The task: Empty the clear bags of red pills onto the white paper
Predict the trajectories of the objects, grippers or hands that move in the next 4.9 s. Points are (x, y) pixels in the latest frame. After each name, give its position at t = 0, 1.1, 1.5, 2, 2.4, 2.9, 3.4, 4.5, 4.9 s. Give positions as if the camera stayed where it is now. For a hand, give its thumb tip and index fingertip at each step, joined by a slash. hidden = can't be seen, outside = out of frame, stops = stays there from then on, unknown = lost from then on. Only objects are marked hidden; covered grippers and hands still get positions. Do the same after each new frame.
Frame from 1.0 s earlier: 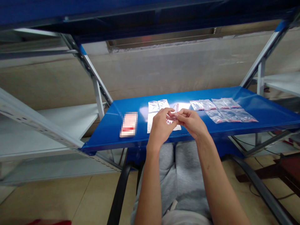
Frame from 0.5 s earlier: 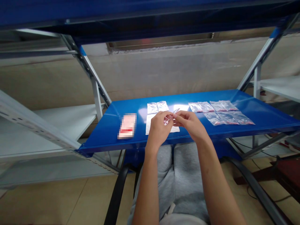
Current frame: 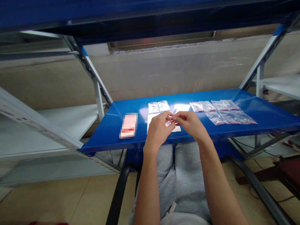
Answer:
left hand: (173, 122)/(176, 117) (170, 118)/(172, 120) (164, 118)/(167, 115) (168, 119)/(173, 116) (162, 117)/(169, 116) (163, 123)/(169, 117) (166, 121)/(169, 117) stops
right hand: (170, 118)/(172, 123) (172, 118)/(173, 124) (172, 117)/(171, 121) (170, 117)/(170, 123) (176, 112)/(181, 104) (176, 115)/(177, 116) (178, 113)/(180, 115) (178, 116)/(178, 116) (179, 118)/(180, 115)

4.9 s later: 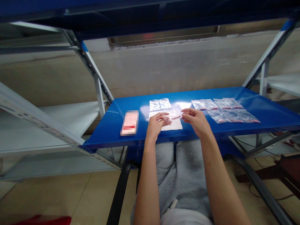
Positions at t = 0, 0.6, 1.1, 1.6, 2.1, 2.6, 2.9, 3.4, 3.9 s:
small clear zip bag with red seal: (173, 114) (172, 114) (172, 115) (171, 114) (171, 115) (172, 113) (175, 111) (177, 109) (178, 109)
left hand: (170, 118)/(169, 115) (170, 117)/(169, 116) (170, 117)/(169, 116) (169, 118)/(169, 115) (170, 118)/(170, 116) (171, 117)/(170, 115) (171, 116)/(172, 115) (168, 117)/(172, 115) (161, 112)/(167, 106)
right hand: (181, 115)/(182, 112) (178, 116)/(180, 113) (178, 116)/(180, 114) (179, 116)/(180, 114) (176, 117)/(180, 115) (178, 113)/(180, 111) (174, 115)/(176, 113) (174, 116)/(179, 114) (177, 112)/(182, 111)

